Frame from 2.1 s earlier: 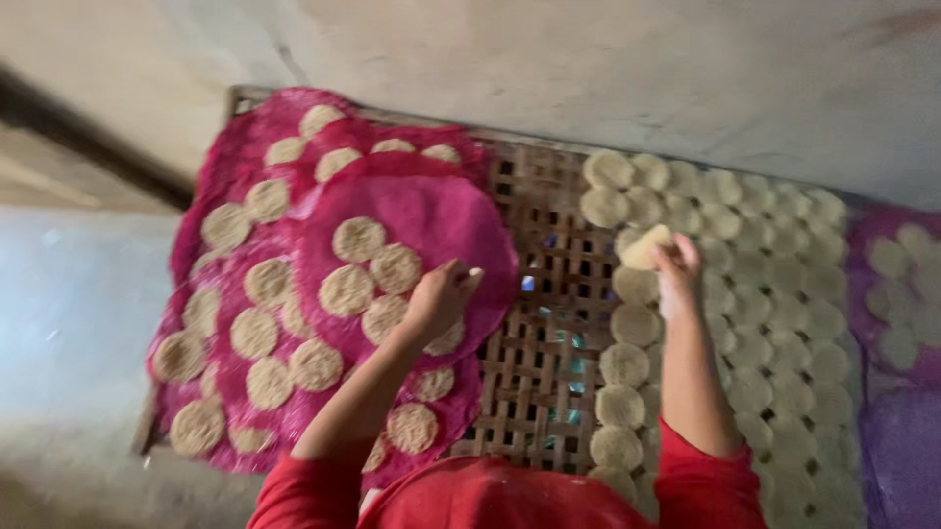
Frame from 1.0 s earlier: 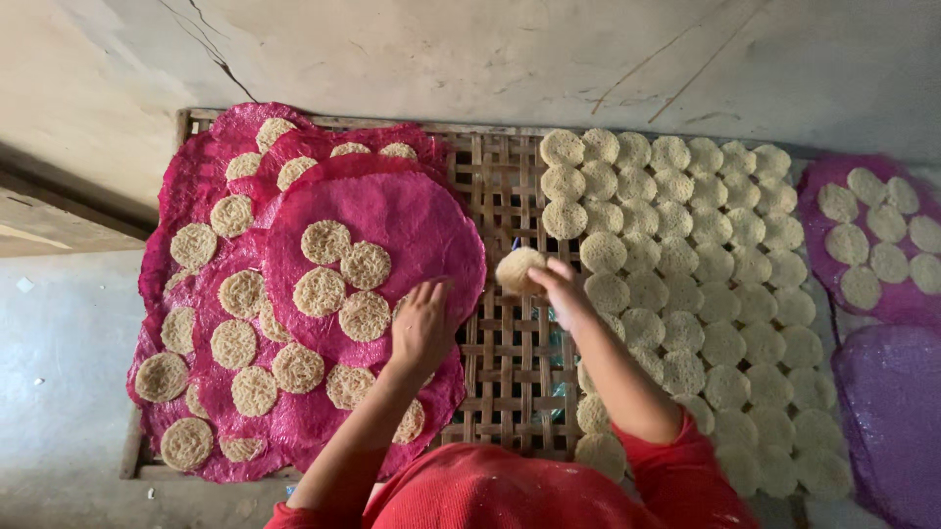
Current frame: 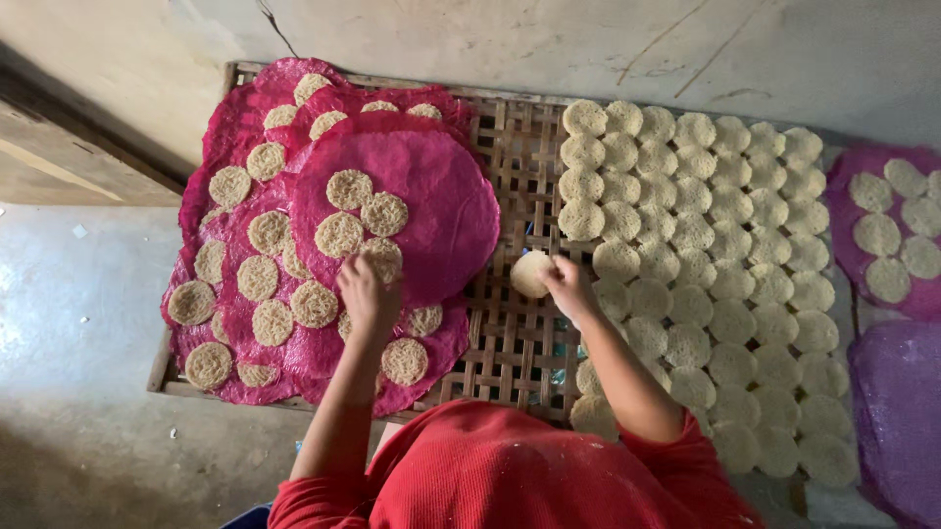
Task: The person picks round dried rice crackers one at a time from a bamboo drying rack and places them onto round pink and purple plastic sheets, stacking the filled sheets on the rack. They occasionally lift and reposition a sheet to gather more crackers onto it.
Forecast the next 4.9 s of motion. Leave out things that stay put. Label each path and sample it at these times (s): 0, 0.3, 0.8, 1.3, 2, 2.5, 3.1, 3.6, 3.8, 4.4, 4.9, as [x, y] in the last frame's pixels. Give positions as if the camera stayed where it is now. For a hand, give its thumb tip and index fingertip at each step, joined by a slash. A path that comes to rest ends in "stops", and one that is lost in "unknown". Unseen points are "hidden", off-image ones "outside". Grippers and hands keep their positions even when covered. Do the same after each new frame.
round pink plastic sheet: [397, 215] [397, 215] [397, 215] [397, 215] [397, 215] [392, 220] [462, 277] [463, 303] [462, 303] [365, 245] [377, 265]
round rice cracker: [532, 273] [567, 260] stops
round rice cracker: [381, 260] [379, 259] [490, 307] [558, 303] stops
round rice cracker: [338, 234] [338, 234] [338, 234] [346, 244] [486, 331] [553, 336] stops
round rice cracker: [384, 215] [384, 215] [384, 215] [384, 215] [384, 215] [384, 215] [451, 345] [457, 362] [467, 361] [546, 383] [552, 381]
round rice cracker: [348, 188] [348, 188] [348, 188] [348, 188] [348, 188] [348, 188] [412, 335] [420, 349] [422, 346] [339, 281] [376, 302]
left hand: [394, 278]/[363, 254] [369, 261]/[352, 258] [476, 324]/[464, 294] [352, 248]/[327, 230] [400, 291]/[392, 275] [390, 221]/[376, 200] [422, 317]/[428, 284] [392, 316]/[398, 293] [379, 300]/[386, 284] [298, 278]/[292, 291] [342, 288]/[362, 275]
right hand: [537, 271]/[540, 266] [574, 256]/[585, 239] [499, 295]/[479, 298] [563, 306]/[574, 281] [493, 332]/[503, 321] [564, 337]/[581, 319] [463, 323]/[457, 319] [470, 355]/[471, 338] [481, 356]/[485, 340] [550, 383]/[564, 375] [487, 352]/[507, 337]

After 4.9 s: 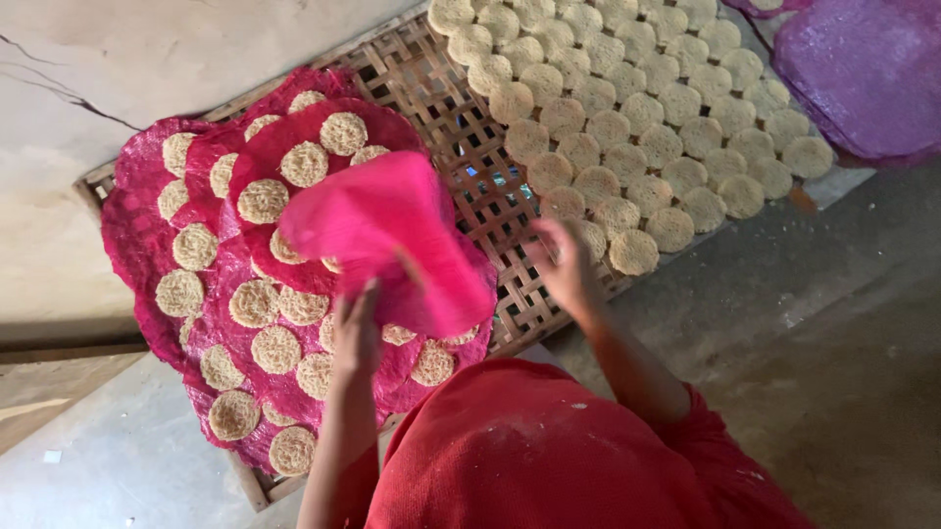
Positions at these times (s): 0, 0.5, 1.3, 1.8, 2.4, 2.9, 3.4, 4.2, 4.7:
round pink plastic sheet: [390, 238] [441, 224] [506, 217] [885, 36] hidden hidden hidden hidden hidden
round rice cracker: [412, 270] [611, 251] [603, 256] stops
round rice cracker: [382, 209] [382, 209] [382, 209] [382, 209] [382, 209] [381, 199] [397, 168] [412, 18] [415, 18]
round rice cracker: [343, 132] [343, 132] [343, 132] [343, 132] [343, 132] [343, 132] [343, 132] [356, 130] [438, 68]
left hand: [373, 281]/[379, 261] [347, 279]/[343, 267] [505, 262]/[511, 240] [553, 195]/[541, 177] [376, 267]/[359, 259] [387, 262]/[375, 243] [326, 161]/[321, 154] [343, 121]/[334, 124] [367, 157]/[353, 133]
right hand: [527, 245]/[533, 223] [621, 252]/[615, 247] [594, 284]/[601, 224] outside/[938, 39] [533, 141]/[524, 134] [386, 218]/[389, 207] [400, 136]/[400, 141] [411, 11]/outside [434, 58]/[434, 45]

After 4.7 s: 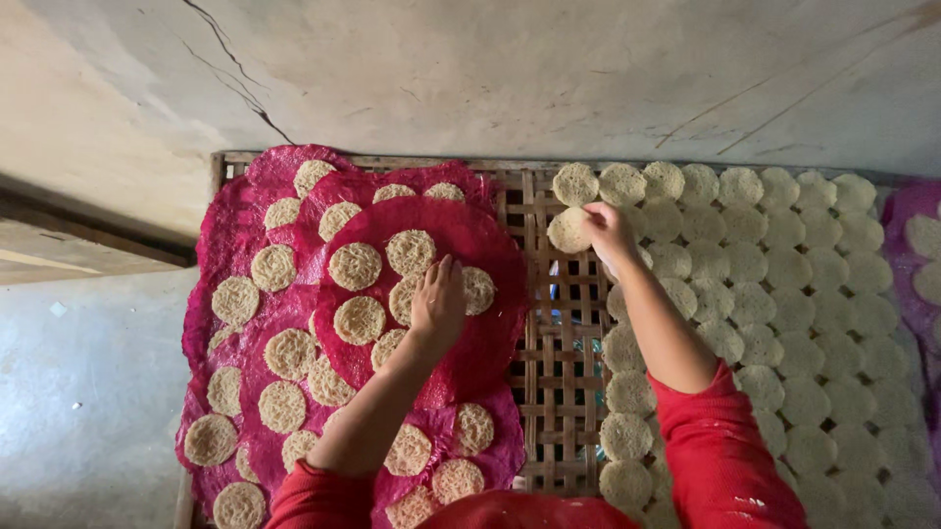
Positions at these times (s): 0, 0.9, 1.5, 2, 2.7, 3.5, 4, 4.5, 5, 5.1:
round crimson plastic sheet: [422, 298] [422, 298] [422, 298] [422, 298] [422, 298] [422, 298] [422, 298] [422, 298] [449, 327] [449, 346]
round rice cracker: [473, 291] [560, 269] [585, 258] stops
round rice cracker: [410, 251] [414, 248] [427, 241] [560, 297] [588, 298] stops
round rice cracker: [404, 301] [404, 301] [404, 301] [444, 303] [468, 313] [567, 346] [580, 342] stops
round rice cracker: [390, 350] [390, 350] [390, 350] [390, 350] [390, 350] [403, 334] [436, 365] [572, 385] [591, 388] [591, 388]
round rice cracker: [354, 266] [354, 266] [354, 266] [354, 266] [354, 266] [354, 266] [354, 266] [354, 266] [407, 260] [407, 291]
round rice cracker: [359, 319] [359, 319] [359, 319] [359, 319] [359, 319] [359, 319] [359, 319] [359, 319] [395, 301] [392, 309]
left hand: [460, 282]/[460, 255] [421, 265]/[421, 245] [430, 247]/[429, 242] [440, 307]/[439, 279] [467, 314]/[460, 320] [400, 341]/[375, 317] [437, 376]/[432, 371] [396, 330]/[361, 304] [370, 301]/[371, 284] [378, 310]/[386, 290]
right hand: [573, 221]/[579, 208] [562, 262]/[563, 251] [534, 264]/[546, 240] [571, 294]/[565, 282] [551, 323]/[551, 315] [582, 341]/[580, 327] [584, 342]/[600, 324] [576, 382]/[584, 363] [494, 358]/[504, 331] [430, 347]/[443, 314]

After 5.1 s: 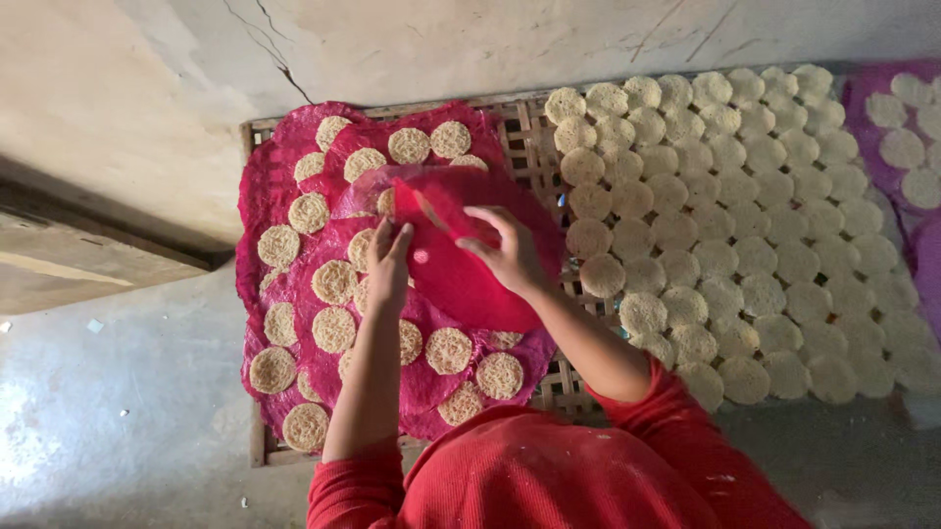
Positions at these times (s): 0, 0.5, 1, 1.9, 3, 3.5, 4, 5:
round crimson plastic sheet: [473, 247] [454, 322] [462, 321] [461, 321] outside outside stops
round rice cracker: [429, 210] [577, 290] [601, 317] stops
round rice cracker: [419, 226] [408, 272] [413, 269] [597, 363] [609, 355] [609, 355] [609, 355] hidden
left hand: [407, 226]/[411, 214] [365, 350]/[373, 342] [388, 289]/[393, 285] [391, 285]/[379, 270] [605, 341]/[602, 317] [490, 334]/[484, 304] [504, 320]/[511, 297] [347, 343]/[306, 327]
right hand: [458, 242]/[466, 210] [594, 282]/[587, 278] [607, 316]/[621, 292] [606, 364]/[614, 349] outside outside [627, 353]/[621, 343] [552, 347]/[560, 326]

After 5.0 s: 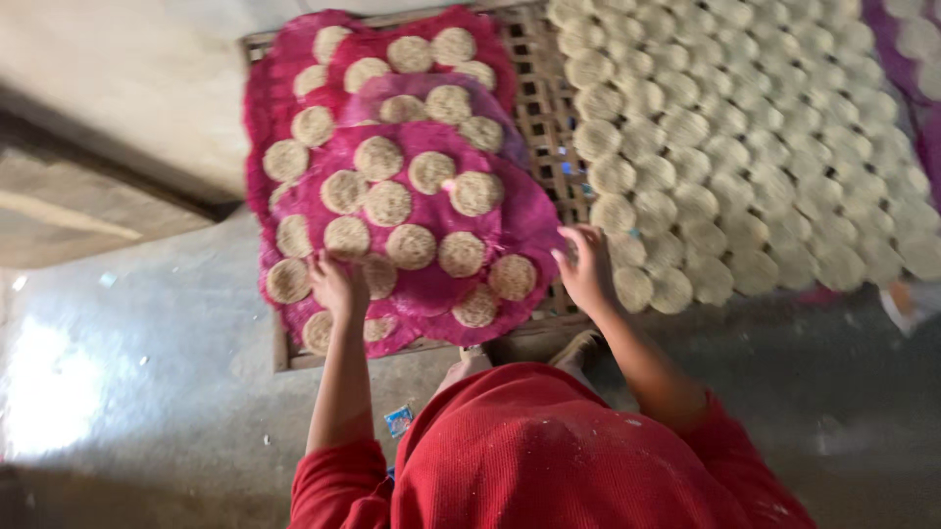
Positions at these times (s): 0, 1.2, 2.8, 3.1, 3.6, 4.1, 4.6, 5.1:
magenta plastic sheet with crackers: [426, 220] [466, 247] [440, 180] [419, 178] [623, 138] [894, 49] stops
lilac plastic sheet with crackers: [434, 109] [434, 109] [431, 86] hidden hidden hidden hidden hidden
left hand: [356, 257]/[315, 239] [390, 286]/[370, 272] [366, 178]/[355, 170] [369, 150]/[368, 147] outside [882, 44]/[879, 49] [468, 209]/[466, 197] [406, 255]/[403, 240]
right hand: [555, 249]/[563, 227] [535, 191]/[545, 179] [505, 157]/[509, 142] [504, 147]/[495, 139] [833, 76]/[795, 65] outside [661, 148]/[651, 144] [456, 164]/[467, 147]

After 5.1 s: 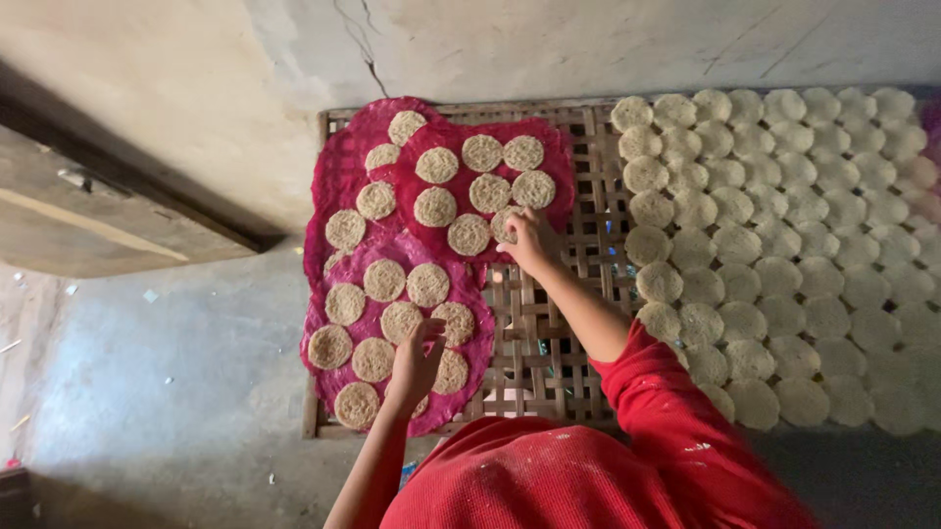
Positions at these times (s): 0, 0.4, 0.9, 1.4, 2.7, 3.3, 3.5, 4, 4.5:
round rice cracker: [509, 225] [506, 217] [548, 186] [589, 128] [592, 132] [592, 132] [592, 131] [594, 123] [594, 123]
round rice cracker: [523, 153] [523, 153] [523, 153] [523, 153] [615, 173] [600, 155] stops
round rice cracker: [437, 165] [437, 165] [437, 165] [437, 165] [437, 165] [439, 178] [438, 181] [501, 181] [570, 181]
left hand: [442, 339]/[441, 323] [471, 295]/[472, 281] [489, 234]/[481, 215] [476, 186]/[474, 181] [435, 197]/[440, 171] [399, 214]/[393, 192] [401, 215]/[405, 205] [435, 192]/[440, 193] [387, 203]/[392, 201]
right hand: [500, 246]/[513, 232] [508, 229]/[514, 227] [550, 187]/[558, 188] [593, 123]/[603, 108] [624, 171]/[620, 172] [612, 155]/[622, 130] [606, 125]/[610, 106] [524, 148]/[533, 137] [577, 187]/[576, 191]

